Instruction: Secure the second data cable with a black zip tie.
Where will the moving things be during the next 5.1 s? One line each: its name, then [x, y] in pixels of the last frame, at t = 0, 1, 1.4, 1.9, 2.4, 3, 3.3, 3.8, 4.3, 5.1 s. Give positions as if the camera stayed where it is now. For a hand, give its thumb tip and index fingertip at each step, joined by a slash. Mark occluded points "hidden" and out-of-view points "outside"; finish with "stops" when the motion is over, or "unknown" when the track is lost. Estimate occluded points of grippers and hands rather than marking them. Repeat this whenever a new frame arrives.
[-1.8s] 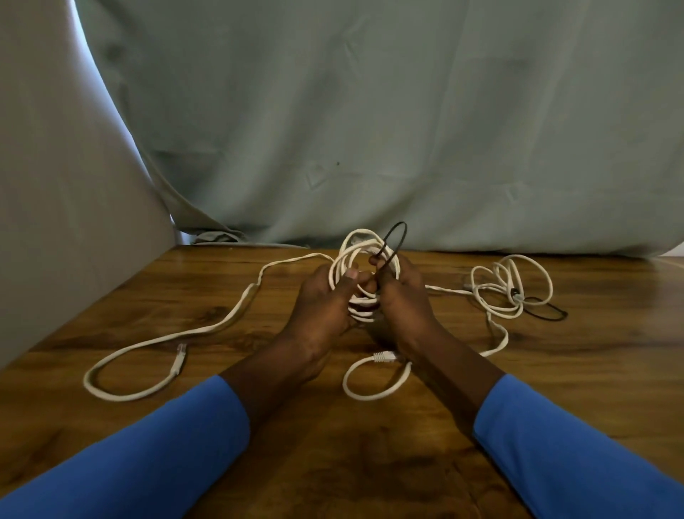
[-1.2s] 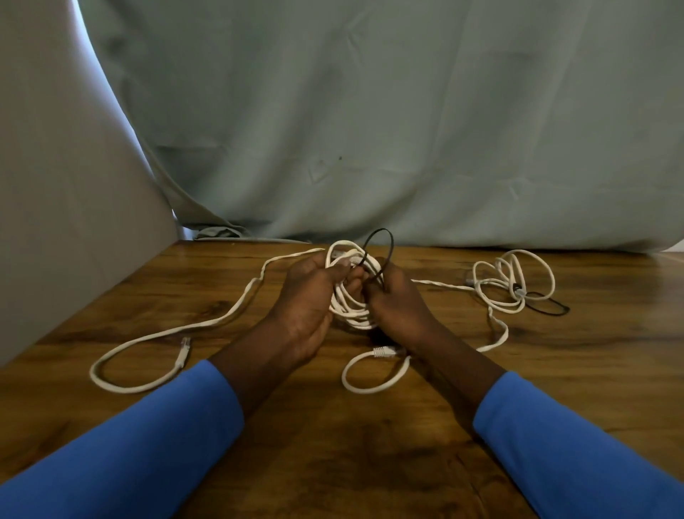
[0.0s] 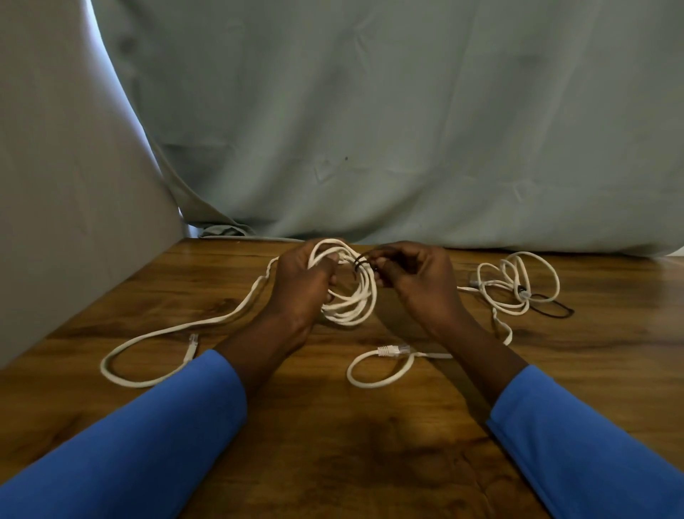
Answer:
white data cable: [344, 282] [326, 274] [333, 300] [338, 305] [348, 299] [359, 304] [352, 308] [347, 324] [328, 299] [341, 296]
black zip tie: [363, 260] [343, 264] [351, 296] [373, 277] [371, 268] [380, 282] [378, 274] [374, 280] [326, 249] [345, 253]
left hand: [334, 259]/[346, 248] [309, 259]/[311, 244] [328, 242]/[343, 229] [366, 271]/[364, 270] [362, 262]/[355, 261] [377, 263]/[380, 252] [367, 259]/[374, 251] [368, 274]/[369, 277] [329, 254]/[332, 262] [337, 244]/[341, 247]
right hand: [380, 261]/[370, 253] [347, 260]/[327, 269] [352, 267]/[353, 299] [365, 247]/[372, 279] [378, 236]/[355, 266] [389, 234]/[388, 251] [383, 227]/[392, 245] [374, 238]/[385, 253] [337, 270]/[347, 267] [355, 259]/[355, 270]

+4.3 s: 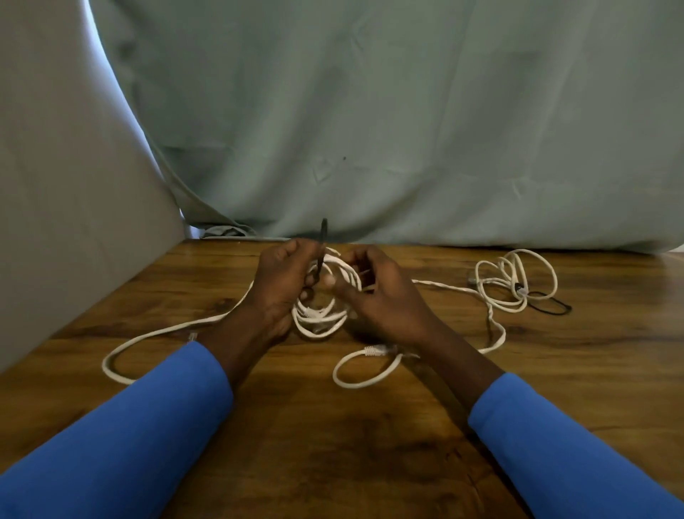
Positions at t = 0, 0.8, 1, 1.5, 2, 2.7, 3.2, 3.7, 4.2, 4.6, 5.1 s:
white data cable: [324, 297] [337, 294] [340, 296] [348, 300] [345, 310] [335, 294] [345, 294] [364, 308] [363, 303] [376, 293] [373, 276]
black zip tie: [322, 248] [341, 252] [328, 243] [341, 244] [343, 259] [336, 261] [337, 255] [347, 269] [351, 263] [377, 247] [376, 246]
left hand: [325, 253]/[328, 261] [333, 243]/[337, 246] [331, 244]/[331, 248] [339, 245]/[337, 248] [331, 243]/[329, 241] [333, 241]/[338, 233] [349, 269]/[339, 241] [358, 273]/[353, 280] [339, 248]/[344, 240] [369, 264]/[377, 257] [316, 215]/[325, 202]
right hand: [333, 269]/[342, 266] [350, 258]/[350, 269] [346, 250]/[347, 264] [341, 248]/[340, 267] [338, 254]/[345, 268] [347, 248]/[335, 264] [354, 254]/[349, 258] [359, 257]/[359, 263] [357, 253]/[356, 276] [369, 253]/[366, 258] [373, 261]/[372, 247]

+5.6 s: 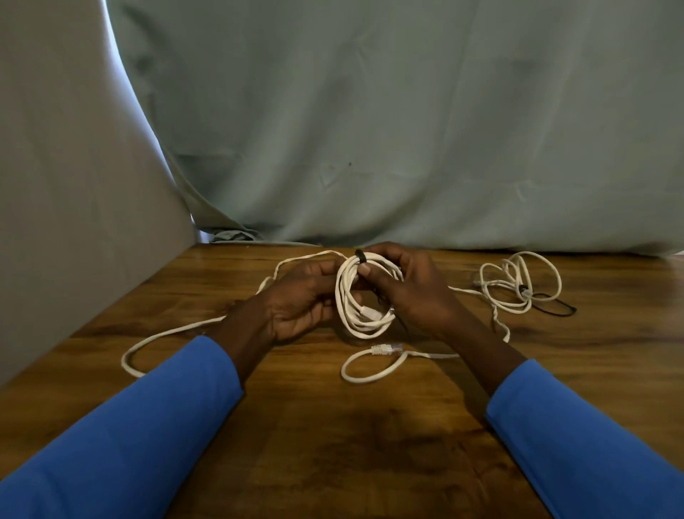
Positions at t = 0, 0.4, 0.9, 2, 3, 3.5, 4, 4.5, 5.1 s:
white data cable: [367, 296] [363, 287] [371, 303] [376, 282] [368, 294] [362, 293] [375, 287] [377, 293] [371, 307]
black zip tie: [360, 257] [362, 247] [356, 263] [383, 252] [363, 263] [354, 262] [374, 245] [365, 255] [358, 273]
left hand: [357, 287]/[367, 274] [354, 273]/[369, 264] [345, 272]/[351, 264] [355, 266]/[371, 241] [354, 266]/[360, 277] [347, 258]/[351, 265] [349, 248]/[355, 237] [349, 260]/[357, 254] [348, 275]/[359, 268]
right hand: [362, 268]/[358, 259] [362, 259]/[360, 248] [362, 274]/[357, 265] [376, 270]/[375, 253] [364, 280]/[366, 259] [358, 279]/[358, 257] [377, 254]/[371, 248] [370, 262]/[370, 251] [362, 279]/[362, 265]

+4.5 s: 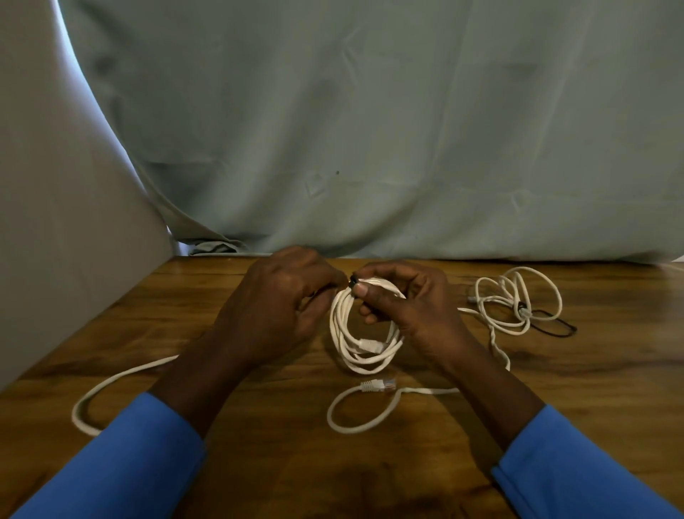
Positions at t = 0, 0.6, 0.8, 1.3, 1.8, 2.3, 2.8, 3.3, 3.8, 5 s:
white data cable: [367, 325] [361, 339] [361, 338] [354, 345] [352, 355] [360, 343] [353, 348] [357, 352] [360, 345] [375, 291]
black zip tie: [353, 282] [345, 301] [346, 299] [336, 309] [328, 319] [344, 301] [344, 306] [340, 309] [345, 302] [371, 251]
left hand: [335, 289]/[344, 282] [335, 304]/[347, 297] [334, 304]/[342, 297] [320, 324]/[324, 308] [315, 341]/[315, 314] [331, 311]/[333, 290] [337, 309]/[336, 304] [331, 325]/[323, 302] [338, 312]/[350, 300] [363, 283]/[355, 268]
right hand: [358, 290]/[359, 278] [350, 309]/[350, 292] [350, 307]/[350, 290] [342, 317]/[341, 296] [333, 331]/[330, 308] [348, 313]/[349, 293] [341, 319]/[342, 300] [343, 321]/[343, 304] [347, 315]/[351, 302] [391, 267]/[388, 271]

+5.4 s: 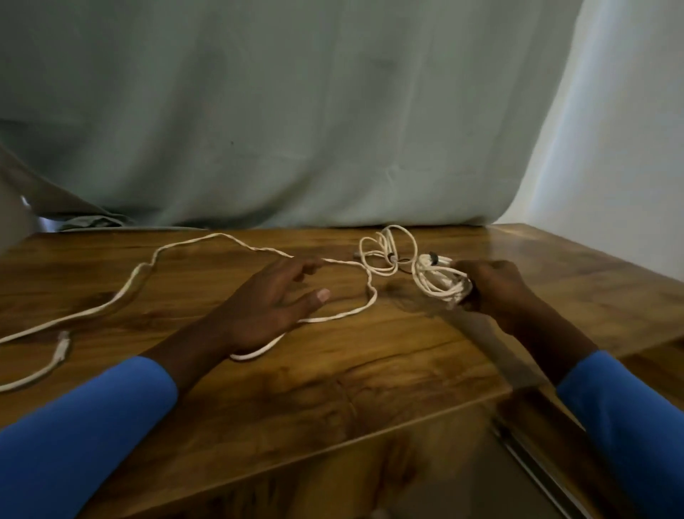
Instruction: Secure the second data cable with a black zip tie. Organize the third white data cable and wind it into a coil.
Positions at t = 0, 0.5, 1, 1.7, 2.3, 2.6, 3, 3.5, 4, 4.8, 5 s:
black zip tie: [433, 259] [430, 280] stops
white data cable: [251, 247] [251, 247] [217, 245] [137, 188] [191, 230] [205, 232] [163, 239] [75, 220] [138, 245] [215, 236] [204, 226]
left hand: [327, 292]/[326, 257] [306, 269]/[315, 277] [288, 311]/[282, 318] [168, 207]/[171, 225] [247, 222]/[265, 256] [286, 287]/[295, 277] [285, 292]/[289, 287] [208, 212]/[178, 236] [264, 277]/[262, 248] [246, 233]/[215, 241] [231, 222]/[199, 244]
right hand: [446, 266]/[445, 275] [463, 243]/[467, 265] [300, 296]/[304, 284] [216, 262]/[222, 319] [257, 231]/[264, 261] [309, 199]/[293, 197] [300, 214]/[296, 201] [245, 239]/[265, 276] [308, 190]/[291, 195] [249, 221]/[258, 272] [236, 221]/[259, 260]

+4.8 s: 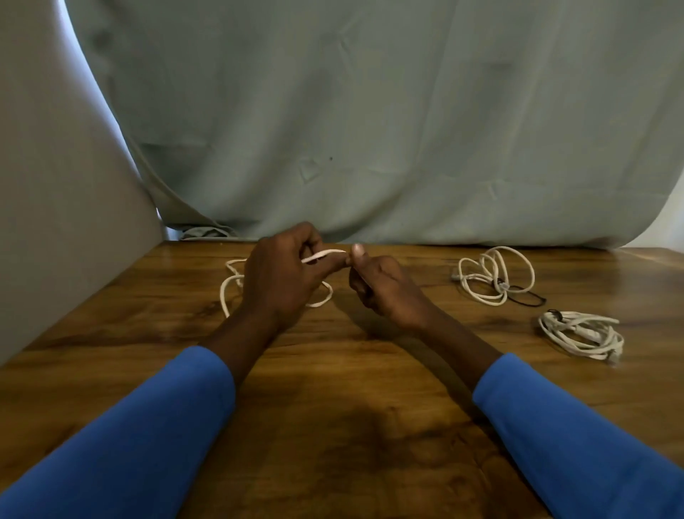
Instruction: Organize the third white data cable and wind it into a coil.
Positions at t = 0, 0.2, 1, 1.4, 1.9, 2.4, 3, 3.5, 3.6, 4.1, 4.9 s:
white data cable: [324, 255] [315, 245] [403, 297] [420, 283] [330, 232] [382, 274] [375, 282] [349, 272] [356, 265] [441, 259] [387, 255]
left hand: [354, 253]/[321, 260] [342, 241]/[305, 261] [371, 308]/[362, 310] [387, 317]/[382, 312] [319, 226]/[312, 227] [363, 305]/[373, 293] [370, 288]/[373, 297] [323, 238]/[318, 239] [336, 259]/[318, 253] [368, 261]/[394, 295] [356, 276]/[357, 224]
right hand: [357, 240]/[362, 294] [347, 240]/[370, 284] [469, 227]/[435, 211] [457, 225]/[449, 223] [361, 243]/[368, 294] [440, 213]/[441, 227] [396, 244]/[395, 269] [368, 238]/[387, 269] [381, 228]/[396, 255] [476, 234]/[482, 239] [412, 226]/[420, 241]

